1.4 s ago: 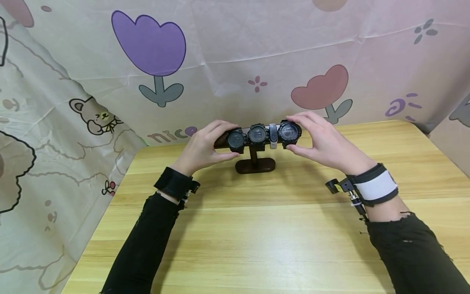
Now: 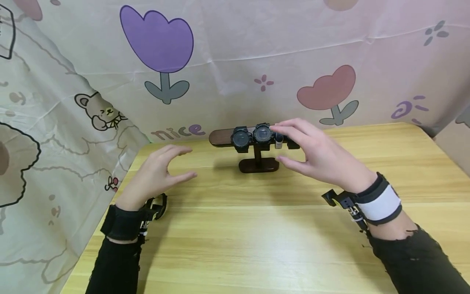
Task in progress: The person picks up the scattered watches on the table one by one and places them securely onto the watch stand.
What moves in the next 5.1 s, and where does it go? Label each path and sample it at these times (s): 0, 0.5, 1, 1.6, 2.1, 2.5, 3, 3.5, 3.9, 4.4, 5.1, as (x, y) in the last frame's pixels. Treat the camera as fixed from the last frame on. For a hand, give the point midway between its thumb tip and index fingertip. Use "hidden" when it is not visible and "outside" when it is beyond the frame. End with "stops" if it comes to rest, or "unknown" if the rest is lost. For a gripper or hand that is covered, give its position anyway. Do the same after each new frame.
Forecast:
small black wristwatch: (159, 206) (159, 206) (159, 206) (159, 206) (158, 205) (159, 205) (161, 202) (160, 201) (161, 200) (165, 184) (172, 170)
left hand: (194, 163) (178, 176) (162, 189) (154, 200) (159, 204) (162, 205) (163, 203) (162, 202) (161, 202) (168, 187) (175, 171)
right hand: (279, 145) (268, 158) (253, 181) (245, 195) (244, 200) stops

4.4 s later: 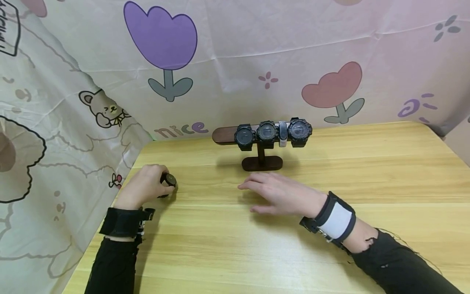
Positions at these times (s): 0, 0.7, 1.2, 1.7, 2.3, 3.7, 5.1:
small black wristwatch: (168, 182) (175, 168) (181, 164) (185, 158) (194, 147) (207, 135) (222, 136)
left hand: (171, 185) (178, 169) (181, 165) (187, 160) (197, 147) (210, 135) (227, 136)
right hand: (248, 201) (249, 200) (250, 196) (252, 187) (265, 168) (305, 131) (305, 131)

